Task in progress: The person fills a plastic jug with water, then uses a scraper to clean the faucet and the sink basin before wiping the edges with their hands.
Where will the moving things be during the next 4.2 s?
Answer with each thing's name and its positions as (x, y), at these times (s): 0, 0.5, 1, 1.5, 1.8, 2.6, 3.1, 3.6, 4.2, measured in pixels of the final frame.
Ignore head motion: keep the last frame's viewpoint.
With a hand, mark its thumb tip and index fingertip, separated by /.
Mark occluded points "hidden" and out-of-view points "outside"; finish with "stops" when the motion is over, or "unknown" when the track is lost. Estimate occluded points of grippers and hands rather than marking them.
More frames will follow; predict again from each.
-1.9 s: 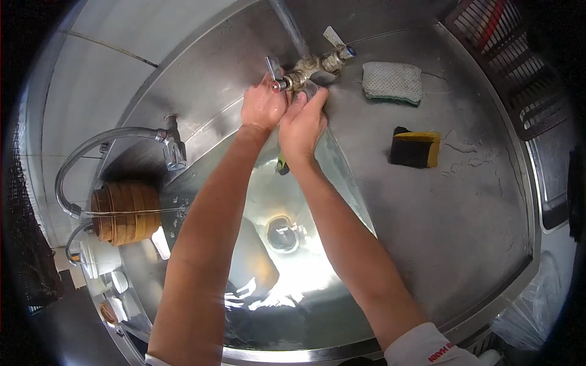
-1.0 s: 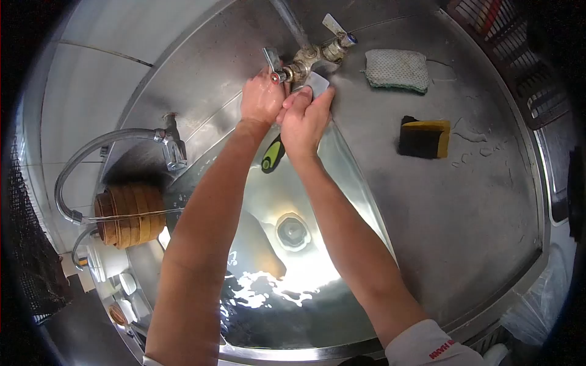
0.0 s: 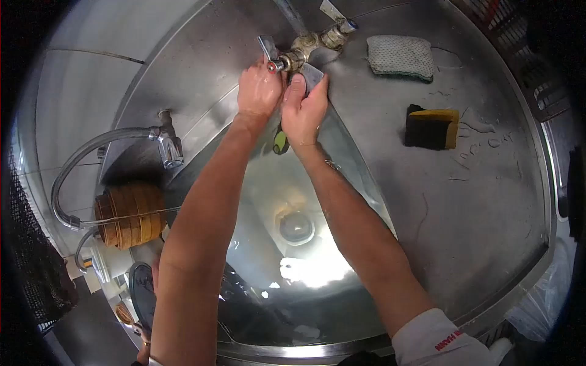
metal scraper with green and black handle: (292, 113) (292, 115) (290, 114) (291, 115) (289, 115) (284, 121) (280, 118) (281, 137) (289, 147)
right hand: (299, 76)/(303, 76) (293, 79)/(297, 74) (297, 75)/(302, 76) (293, 77)/(296, 74) (297, 71)/(293, 77) (297, 67)/(294, 75) (289, 63)/(285, 61) (295, 83)/(294, 85) (283, 81)/(291, 91)

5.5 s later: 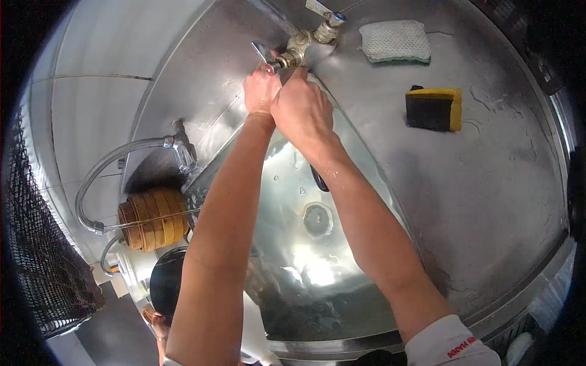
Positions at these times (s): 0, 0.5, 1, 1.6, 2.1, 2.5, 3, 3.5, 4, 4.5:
metal scraper with green and black handle: (302, 134) (309, 134) (310, 137) (317, 142) (310, 171) (315, 153) (350, 92) (367, 78) (369, 81) (361, 81)
right hand: (284, 90)/(299, 85) (283, 85)/(299, 83) (276, 80)/(288, 89) (286, 93)/(292, 109) (283, 128)/(302, 113) (290, 91)/(302, 97) (307, 49)/(325, 41) (343, 56)/(320, 48) (345, 61)/(314, 51) (323, 56)/(303, 51)

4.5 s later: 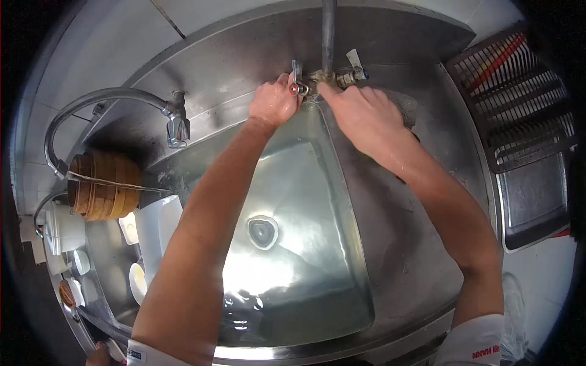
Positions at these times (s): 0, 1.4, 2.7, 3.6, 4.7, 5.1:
metal scraper with green and black handle: (366, 131) (367, 132) (328, 139) (325, 146) (319, 139) (322, 138)
faucet lever handle with red cap: (295, 78) (295, 78) (295, 78) (291, 78) (290, 90) (293, 99)
left hand: (298, 93)/(293, 79) (297, 93)/(291, 81) (288, 70)/(290, 78) (291, 66)/(307, 80) (284, 80)/(292, 84) (300, 104)/(306, 119)
right hand: (349, 102)/(335, 90) (354, 110)/(335, 94) (317, 114)/(323, 109) (317, 119)/(321, 108) (311, 117)/(320, 100) (318, 109)/(327, 98)

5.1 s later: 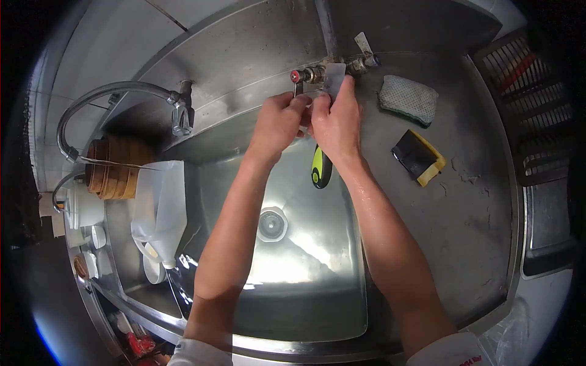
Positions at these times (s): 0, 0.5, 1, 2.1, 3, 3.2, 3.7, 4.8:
metal scraper with green and black handle: (327, 128) (327, 127) (325, 127) (317, 142) (317, 139) (324, 150) (313, 146) (321, 148)
faucet lever handle with red cap: (297, 87) (297, 88) (296, 58) (292, 63) (298, 65) stops
left hand: (302, 91)/(311, 107) (303, 98)/(299, 110) (302, 62)/(311, 56) (296, 56)/(298, 50) (300, 54)/(305, 45) (295, 51)/(299, 41) (291, 195)/(283, 167) (350, 288)/(345, 255)
right hand: (322, 97)/(334, 86) (324, 95)/(333, 84) (317, 97)/(326, 89) (308, 115)/(320, 94) (306, 117)/(319, 94) (301, 120)/(308, 96) (300, 113)/(315, 98) (301, 121)/(310, 101)

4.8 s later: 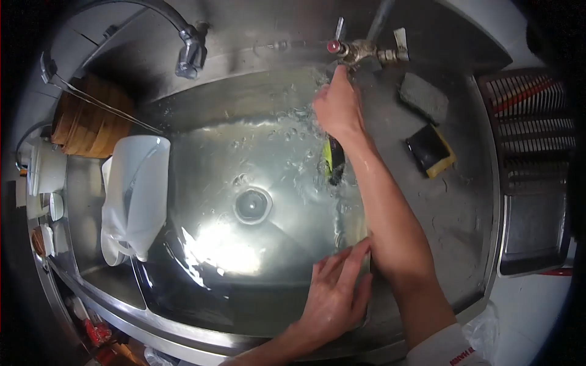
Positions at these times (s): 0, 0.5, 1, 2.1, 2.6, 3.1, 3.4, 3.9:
metal scraper with green and black handle: (335, 125) (331, 122) (329, 119) (325, 98) (331, 103) (333, 116) (329, 118) (332, 106)
left hand: (364, 274)/(368, 237) (367, 281)/(368, 241) (369, 283)/(361, 242) (357, 285)/(341, 239) (357, 289)/(342, 241) stops
right hand: (321, 93)/(333, 76) (332, 84)/(340, 80) (322, 77)/(324, 79) (304, 67)/(304, 63) (311, 70)/(311, 69) (316, 80)/(317, 76) (318, 81)/(320, 76) (320, 69)/(317, 72)

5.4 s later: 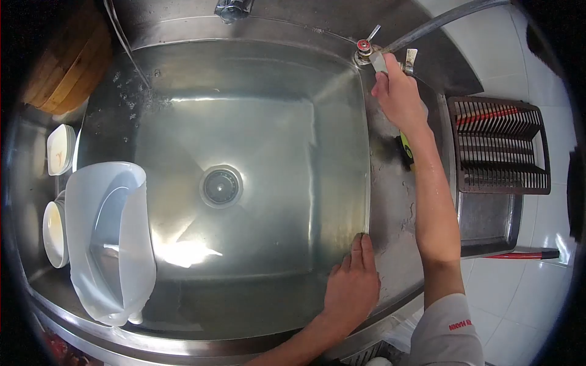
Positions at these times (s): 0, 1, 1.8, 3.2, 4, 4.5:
metal scraper with green and black handle: (396, 112) (399, 96) (379, 109) (356, 110) (341, 103) (346, 103)
left hand: (372, 274)/(362, 238) (362, 275)/(359, 239) (361, 282)/(359, 241) (359, 279)/(357, 243) (368, 282)/(359, 241) (371, 283)/(359, 242)
right hand: (380, 74)/(381, 63) (380, 70)/(382, 59) (373, 77)/(377, 66) (354, 71)/(351, 72) (354, 64)/(350, 65) (367, 65)/(364, 65)

